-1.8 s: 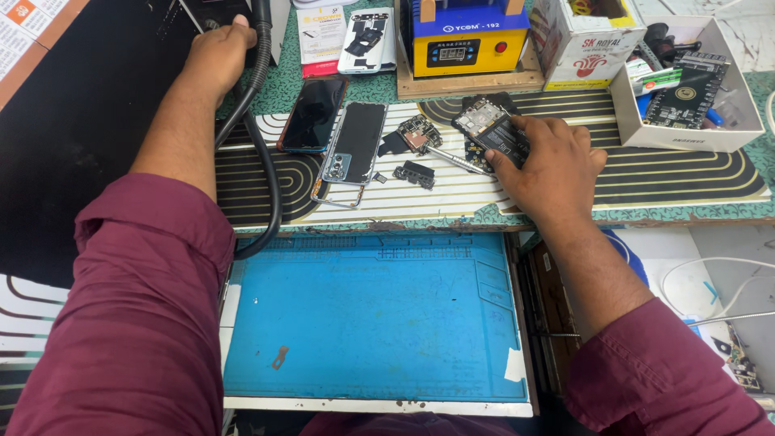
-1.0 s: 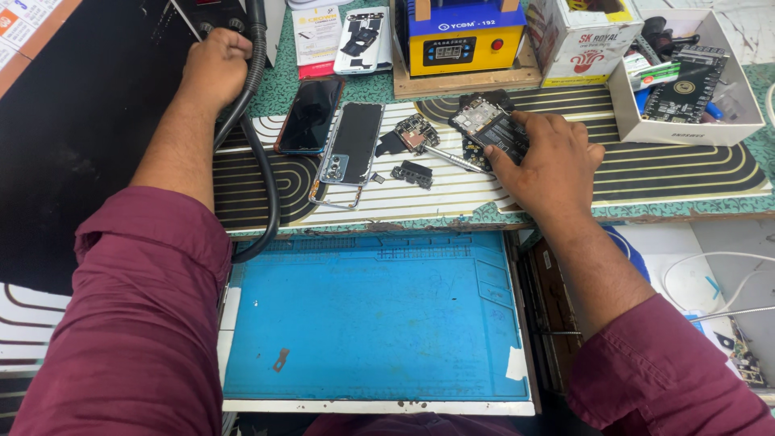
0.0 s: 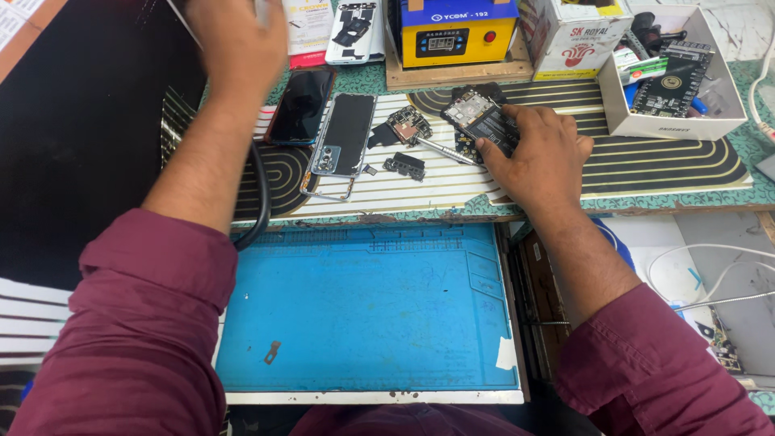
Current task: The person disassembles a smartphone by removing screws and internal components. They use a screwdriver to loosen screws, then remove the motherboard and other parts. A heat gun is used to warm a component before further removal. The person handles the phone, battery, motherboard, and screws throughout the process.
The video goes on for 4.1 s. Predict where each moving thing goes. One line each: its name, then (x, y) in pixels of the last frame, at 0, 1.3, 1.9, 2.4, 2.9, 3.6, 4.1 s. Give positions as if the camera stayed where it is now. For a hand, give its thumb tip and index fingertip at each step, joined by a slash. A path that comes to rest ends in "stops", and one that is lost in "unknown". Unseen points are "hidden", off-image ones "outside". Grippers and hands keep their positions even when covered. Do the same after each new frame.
phone motherboard with copper shield: (408, 125) (399, 88) (348, 156) (354, 170) (375, 180) (389, 185) (388, 189)
phone chassis with battery: (487, 125) (473, 127) (475, 148) stops
small black speaker module: (406, 166) (406, 166) (398, 165) (414, 144) stops
black motherboard cover plate: (384, 134) (384, 134) (389, 141) (398, 127) stops
left hand: outside (387, 107)/(383, 56) (324, 164)/(347, 164) (340, 182)/(367, 167) (374, 203)/(373, 154) (337, 180)/(327, 134) (258, 69)/(228, 44)
right hand: (482, 145)/(509, 111) (456, 166)/(463, 156) (408, 215)/(399, 193) (407, 196)/(402, 165) (388, 218)/(390, 169) (399, 209)/(400, 171) (400, 209)/(398, 173)

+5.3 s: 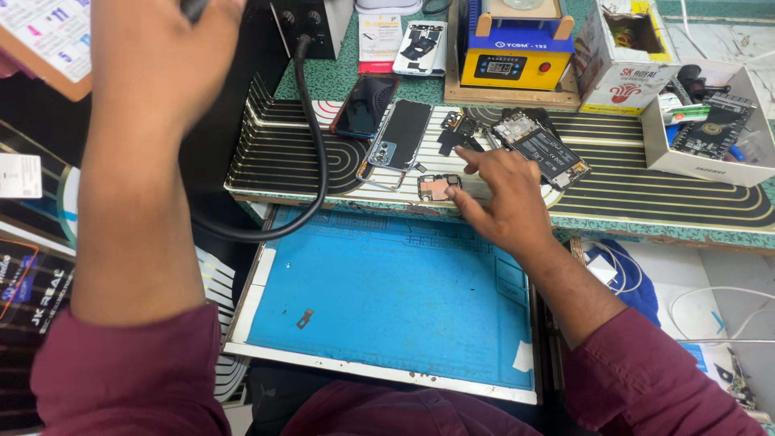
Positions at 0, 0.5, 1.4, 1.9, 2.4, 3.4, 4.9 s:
black heat gun with hose: (194, 10) (352, 134) (436, 199) (437, 195) (528, 90) (502, 121) hidden
left hand: (219, 17)/outside (295, 179)/(293, 137) (308, 268)/(340, 251) (330, 258)/(345, 245) (382, 206)/(384, 174) (387, 180)/(399, 161) (384, 195)/(388, 177)
right hand: (453, 192)/(460, 151) (426, 195)/(452, 133) (409, 212)/(398, 212) (407, 205)/(404, 207) (492, 91)/(500, 89) (468, 119)/(476, 122) unknown

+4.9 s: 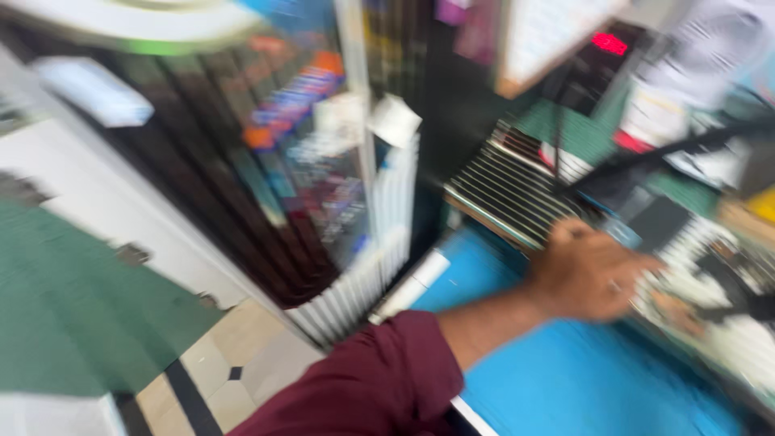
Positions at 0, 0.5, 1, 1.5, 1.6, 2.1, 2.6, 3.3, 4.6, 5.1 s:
phone motherboard with copper shield: (676, 312) (676, 312) (676, 312) (676, 312) (676, 312) (676, 312) (676, 312) (676, 312) (676, 312) (692, 330)
left hand: (633, 280)/(657, 268) (643, 267)/(659, 249) (639, 280)/(673, 258) (665, 286)/(704, 269) (662, 288)/(701, 268) (667, 289)/(705, 271) (668, 291)/(704, 274) (666, 290)/(701, 272) (668, 291)/(703, 274) (699, 332)/(744, 303)

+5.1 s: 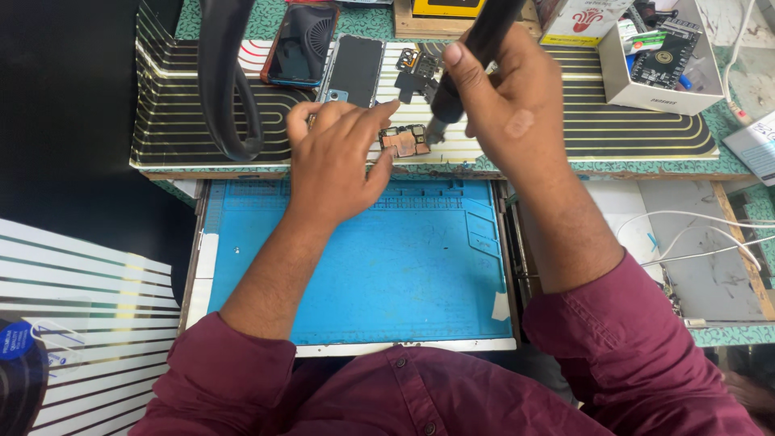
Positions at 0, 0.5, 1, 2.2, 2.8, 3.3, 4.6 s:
black heat gun with hose: (472, 58) (501, 72) (503, 70) (459, 81) (482, 70) (475, 79) (465, 191)
left hand: (392, 146)/(393, 102) (406, 130)/(393, 135) (403, 123)/(394, 130) (345, 96)/(351, 99) (345, 98)/(352, 99) (341, 99)/(351, 101) (395, 268)/(393, 186)
right hand: (450, 48)/(461, 52) (485, 33)/(485, 56) (483, 32)/(486, 44) (428, 70)/(437, 71) (450, 51)/(463, 52) (435, 67)/(448, 65) (409, 158)/(397, 132)

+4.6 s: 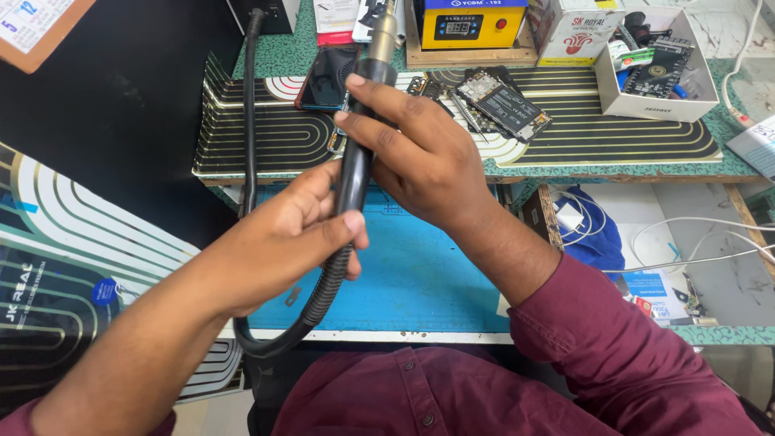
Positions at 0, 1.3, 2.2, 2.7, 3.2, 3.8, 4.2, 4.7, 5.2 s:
black heat gun with hose: (362, 133) outside (273, 22) stops
left hand: (354, 225)/(364, 171) outside (301, 14)/outside (308, 12)/(276, 7) (264, 5)/outside (258, 200)/(237, 149) (257, 195)/(250, 149) (273, 187)/(264, 144) (317, 184)/(317, 151)
right hand: (369, 143)/(347, 116) (411, 135)/(440, 153) (415, 132)/(444, 152) (413, 133)/(441, 152) (416, 130)/(445, 150) (434, 113)/(456, 145) (432, 117)/(449, 146) (418, 131)/(445, 151) (475, 97)/(492, 99)

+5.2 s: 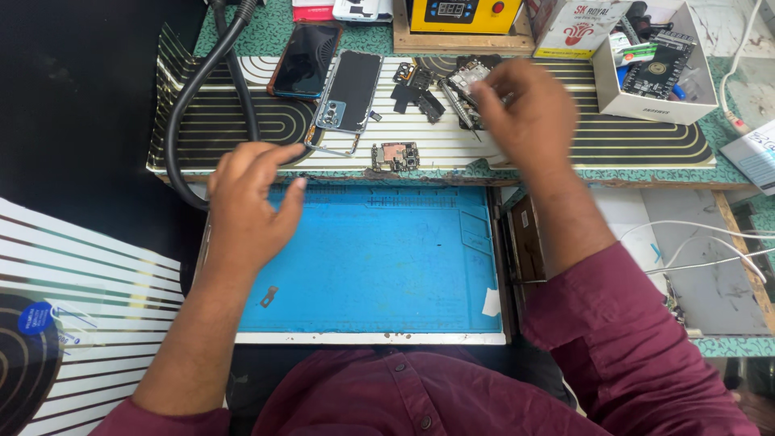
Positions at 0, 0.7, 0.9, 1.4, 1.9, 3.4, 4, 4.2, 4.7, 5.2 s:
phone motherboard with copper shield: (395, 156) (396, 155) (395, 157) (409, 100) (414, 120) (407, 110) stops
phone chassis with battery: (475, 82) (495, 91) (494, 94) (492, 91) (489, 77) stops
left hand: (301, 184)/(301, 148) (388, 177)/(389, 131) (388, 178)/(385, 112) (387, 112)/(372, 65) (378, 118)/(396, 92) (375, 99)/(374, 88) (375, 98)/(373, 75) (389, 118)/(367, 59) (395, 129)/(374, 53) (396, 130)/(375, 54)
right hand: (476, 90)/(494, 93) (496, 121)/(529, 88) (494, 124)/(530, 90) (488, 123)/(528, 90) (428, 117)/(425, 101) (414, 141)/(425, 68) (407, 138)/(414, 88) (409, 133)/(418, 82) stops

